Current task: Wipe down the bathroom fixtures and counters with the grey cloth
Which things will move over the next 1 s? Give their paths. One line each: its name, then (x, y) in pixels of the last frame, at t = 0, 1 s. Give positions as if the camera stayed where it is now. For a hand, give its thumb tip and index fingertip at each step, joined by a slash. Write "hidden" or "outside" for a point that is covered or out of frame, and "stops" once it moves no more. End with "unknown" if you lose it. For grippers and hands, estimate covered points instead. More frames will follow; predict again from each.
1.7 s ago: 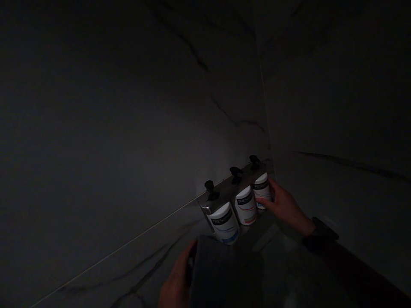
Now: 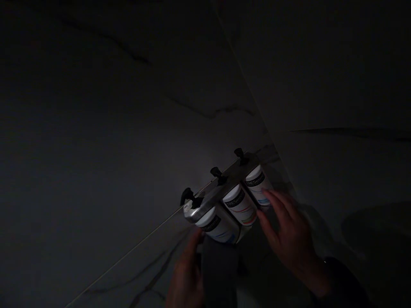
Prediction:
grey cloth: (220, 269) (213, 257)
left hand: (217, 257)/(210, 227) (205, 255)/(199, 228)
right hand: (259, 209)/(262, 188) (241, 224)/(246, 202)

